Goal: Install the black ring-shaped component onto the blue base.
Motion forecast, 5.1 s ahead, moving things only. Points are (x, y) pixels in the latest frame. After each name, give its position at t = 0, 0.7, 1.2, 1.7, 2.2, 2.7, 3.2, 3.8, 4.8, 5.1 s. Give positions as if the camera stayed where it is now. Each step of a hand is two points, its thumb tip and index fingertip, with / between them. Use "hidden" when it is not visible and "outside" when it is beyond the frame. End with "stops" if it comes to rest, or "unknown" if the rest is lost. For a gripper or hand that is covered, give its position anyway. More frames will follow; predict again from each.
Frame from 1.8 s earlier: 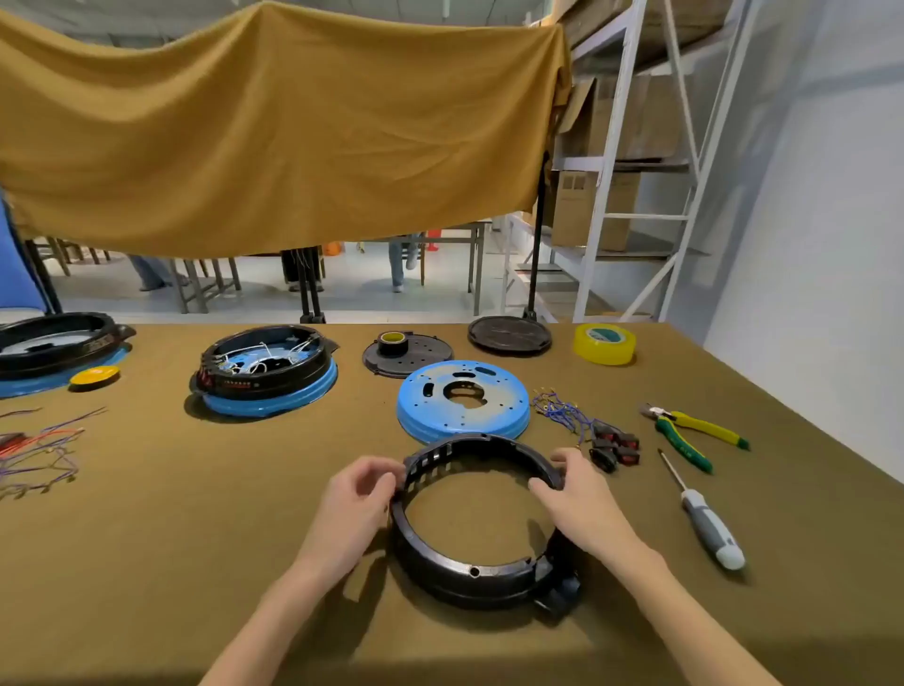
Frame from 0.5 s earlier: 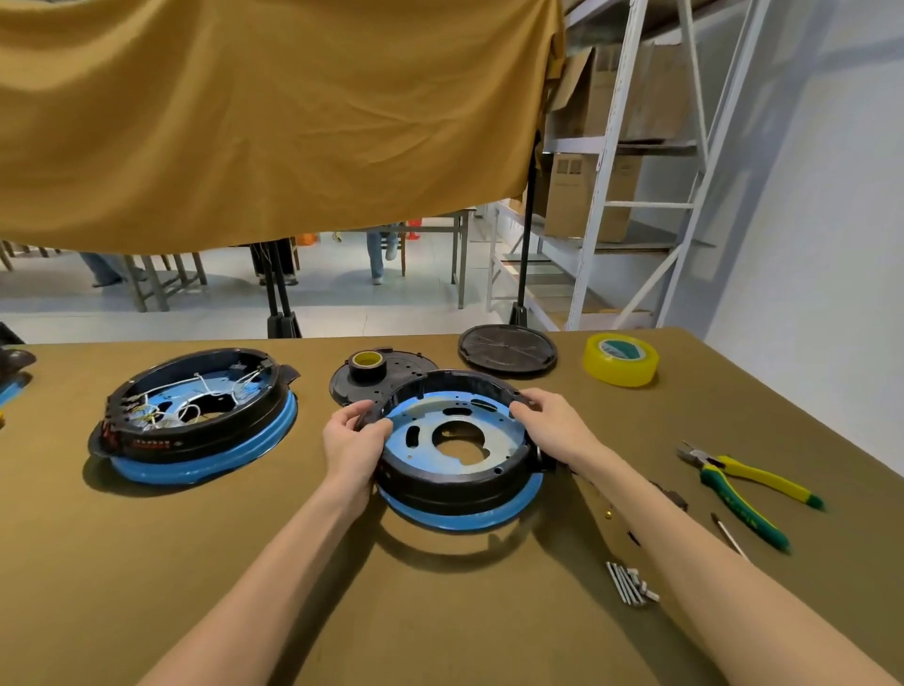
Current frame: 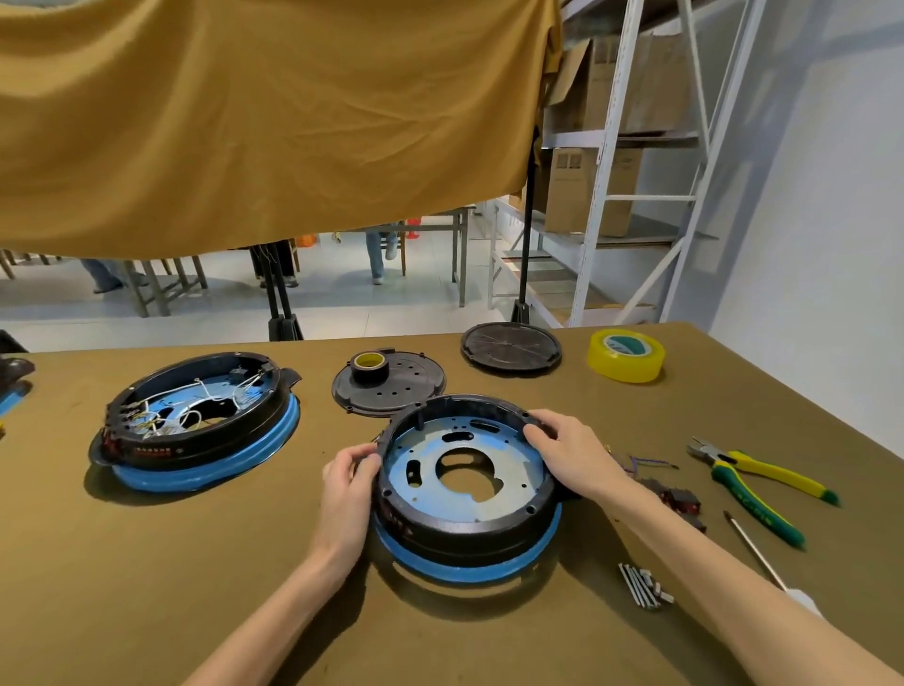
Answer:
black plastic ring: (465, 478) (505, 462) (520, 386) (457, 404) (480, 428) (484, 404) (506, 431) (467, 496) stops
left hand: (374, 448)/(379, 445) (373, 464)/(394, 459) (401, 436)/(362, 376) (357, 405)/(374, 421) (378, 423)/(396, 444) (373, 411)/(388, 412) (363, 434)/(402, 427) (371, 471)/(386, 448) (359, 482)/(371, 456) (365, 493)/(364, 475)
right hand: (525, 421)/(512, 416) (575, 408)/(554, 408) (552, 445)/(531, 451) (564, 377)/(522, 437) (561, 400)/(553, 413) (598, 358)/(554, 385) (602, 422)/(577, 413) (574, 473)/(559, 460) (543, 445)/(543, 468) (533, 429)/(541, 433)

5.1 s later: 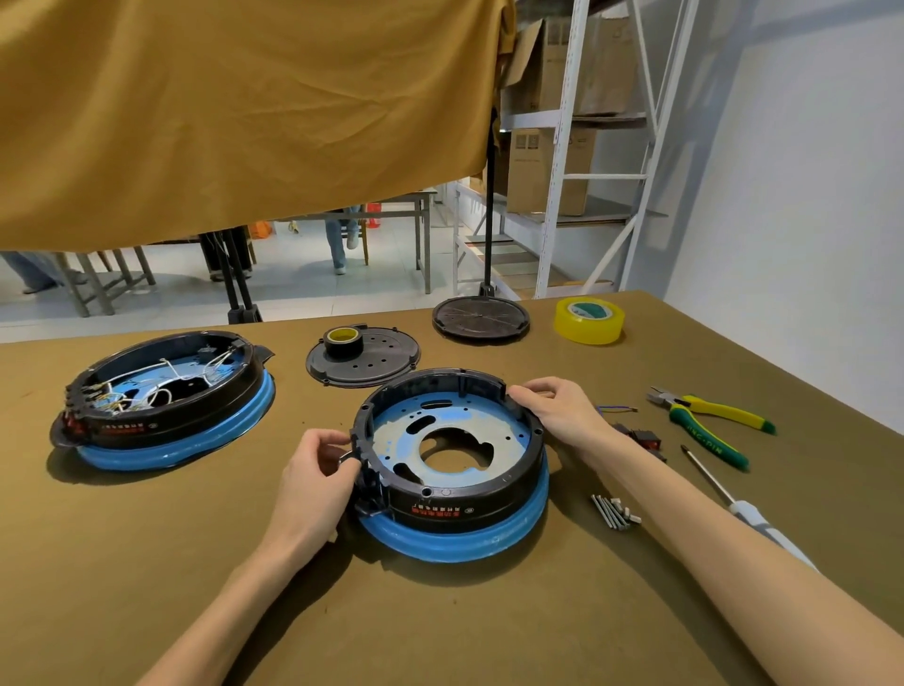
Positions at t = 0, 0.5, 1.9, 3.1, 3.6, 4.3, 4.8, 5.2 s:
black plastic ring: (448, 448) (448, 448) (454, 451) (467, 472) (465, 489) (459, 498) (458, 513) (469, 496)
blue round base with holes: (452, 477) (452, 477) (454, 476) (466, 499) (460, 517) (456, 534) (453, 552) (456, 539)
left hand: (351, 453)/(348, 435) (350, 451)/(363, 437) (358, 405)/(374, 418) (373, 426)/(380, 420) (368, 414)/(387, 457) (363, 423)/(388, 456) (366, 433)/(381, 456) (384, 513)/(393, 429)
right hand: (508, 383)/(516, 388) (503, 389)/(493, 390) (496, 395)/(513, 381) (509, 398)/(514, 402) (507, 409)/(518, 412) (528, 430)/(550, 431) (509, 448)/(510, 436) (527, 412)/(531, 418)

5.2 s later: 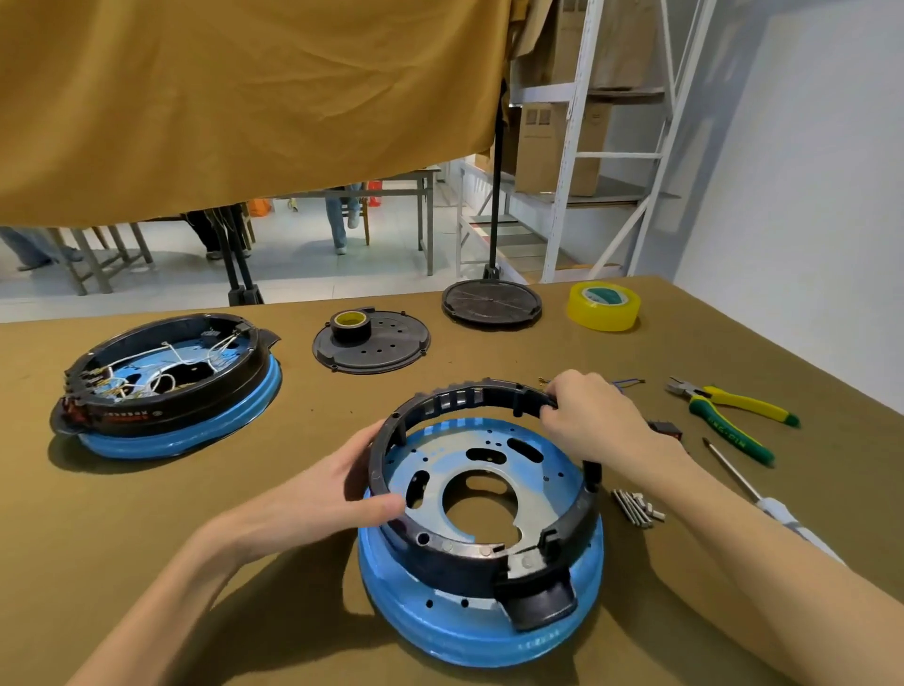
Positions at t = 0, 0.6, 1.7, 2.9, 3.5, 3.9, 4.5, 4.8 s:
black plastic ring: (484, 488) (479, 520) (490, 481) (482, 466) (473, 523) stops
blue round base with holes: (480, 539) (471, 568) (489, 512) (470, 495) (473, 562) stops
left hand: (405, 512)/(409, 420) (381, 601)/(397, 447) (408, 572)/(394, 438) (532, 511)/(529, 487) (540, 549)/(541, 474) (536, 541)/(529, 474) (532, 537)/(529, 474) (530, 534)/(529, 476)
right hand: (546, 403)/(550, 409) (547, 446)/(553, 451) (562, 417)/(559, 419) (520, 386)/(514, 375) (531, 422)/(517, 412) (511, 415)/(501, 418) stops

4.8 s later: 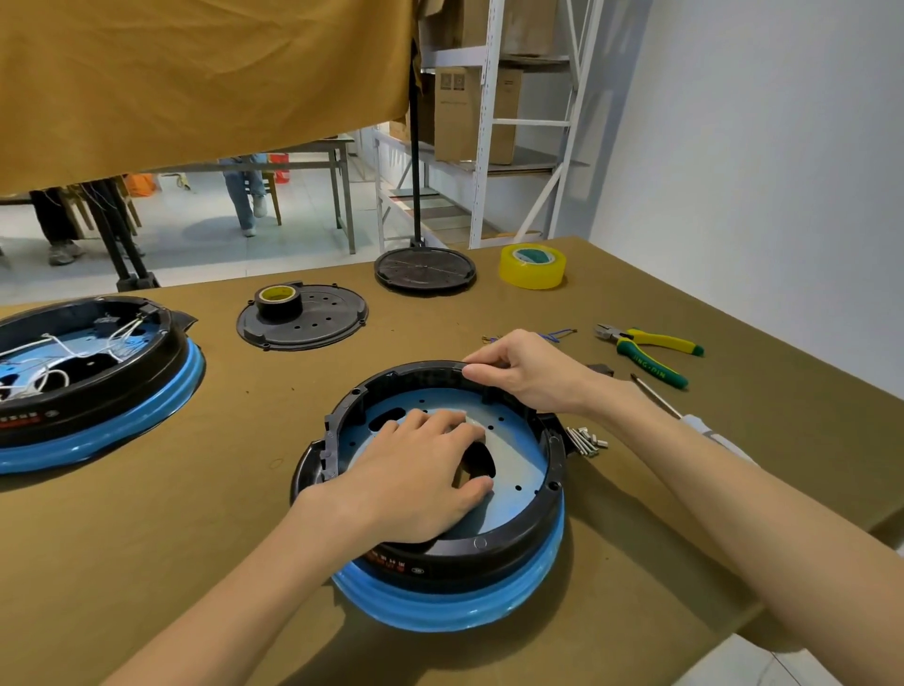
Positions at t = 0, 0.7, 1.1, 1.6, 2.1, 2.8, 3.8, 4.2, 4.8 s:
black plastic ring: (436, 474) (435, 460) (423, 467) (428, 467) (408, 451) (436, 522) (418, 488) (412, 489) (406, 484)
blue round base with holes: (444, 509) (442, 503) (432, 507) (435, 515) (410, 493) (404, 510) (403, 516) (396, 509) (396, 509)
left hand: (495, 476)/(486, 425) (486, 453)/(444, 487) (484, 428)/(480, 460) (501, 455)/(488, 487) (466, 472)/(419, 480) (497, 503)/(494, 433) (492, 491)/(507, 440) (397, 405)/(409, 383) (354, 384)/(370, 382)
right hand: (464, 365)/(454, 372) (486, 363)/(483, 370) (481, 370)/(479, 375) (491, 373)/(491, 379) (497, 399)/(499, 407) (492, 399)/(484, 417) (497, 401)/(501, 425) (494, 407)/(495, 430) (492, 398)/(500, 430)

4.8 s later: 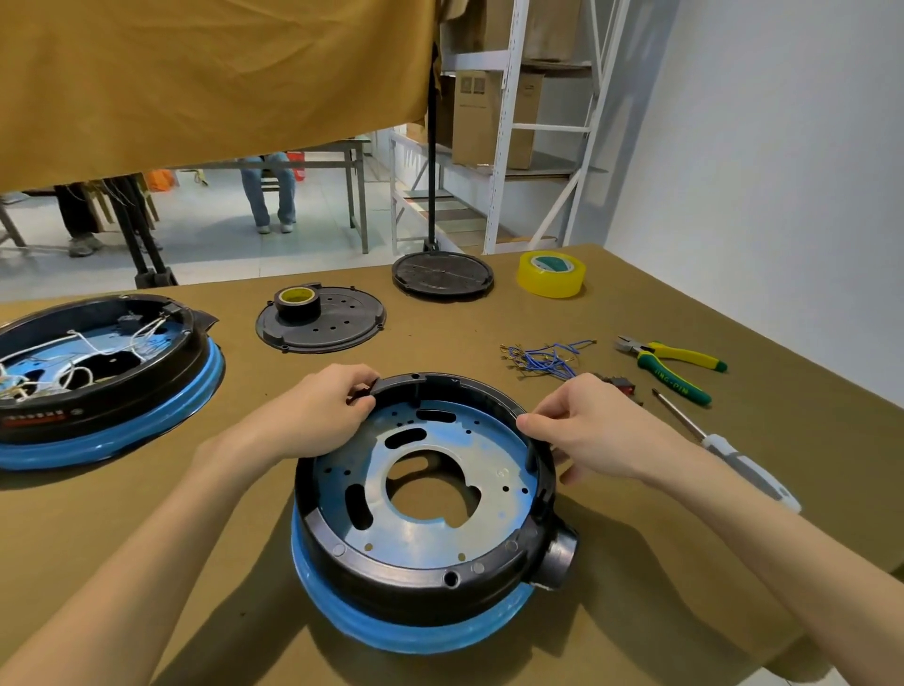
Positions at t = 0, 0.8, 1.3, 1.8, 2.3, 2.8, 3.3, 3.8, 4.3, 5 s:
black plastic ring: (425, 495) (424, 490) (422, 484) (422, 484) (424, 486) (419, 484) (404, 482) (394, 454) stops
blue round base with holes: (418, 526) (418, 526) (418, 526) (418, 526) (418, 526) (423, 521) (413, 519) (403, 488) stops
small metal screw: hidden hidden hidden hidden hidden hidden hidden hidden (620, 462) (500, 414)
left hand: (375, 392)/(390, 389) (381, 384)/(399, 390) (380, 381)/(389, 391) (376, 381)/(387, 385) (389, 389)/(383, 352) (503, 441)/(457, 436) (530, 454)/(455, 472) (507, 424)/(440, 444) (511, 428)/(426, 436) (508, 424)/(445, 430)
right hand: (515, 411)/(522, 444) (518, 412)/(531, 443) (514, 411)/(525, 440) (511, 407)/(521, 433) (510, 414)/(522, 435) (506, 425)/(521, 435) (539, 396)/(546, 413) (597, 439)/(592, 425) (622, 454)/(619, 459) (505, 415)/(501, 408)

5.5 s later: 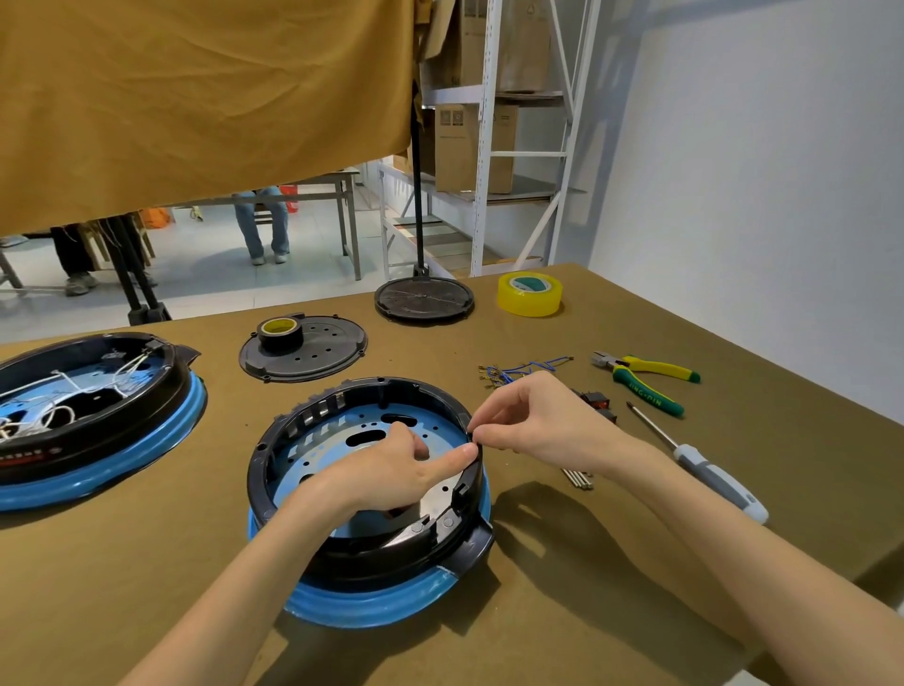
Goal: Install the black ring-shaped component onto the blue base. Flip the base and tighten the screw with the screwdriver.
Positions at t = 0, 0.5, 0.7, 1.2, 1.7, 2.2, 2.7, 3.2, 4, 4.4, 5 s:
black plastic ring: (367, 482) (367, 482) (367, 483) (367, 480) (364, 474) (352, 460) (333, 450) (291, 403) (428, 493) (419, 500) (440, 491)
blue round base with holes: (370, 515) (370, 514) (369, 515) (369, 508) (369, 504) (355, 495) (340, 487) (307, 434) (454, 489) (436, 482) (453, 458)
left hand: (477, 445)/(425, 455) (471, 447)/(418, 455) (504, 477)/(462, 410) (501, 564)/(473, 418) (466, 566)/(469, 410) (468, 509)/(458, 412) (420, 495)/(417, 410) (380, 403)/(356, 336) (364, 419)/(365, 429) (358, 433)/(355, 449) (356, 443)/(351, 468)
right hand: (477, 429)/(469, 431) (474, 420)/(472, 425) (468, 431)/(477, 431) (468, 439)/(484, 462) (462, 424)/(482, 450) (446, 428)/(462, 472) (448, 401)/(449, 467) (426, 364)/(405, 415) (488, 396)/(493, 399) (520, 366)/(523, 401) (563, 460)/(559, 458)

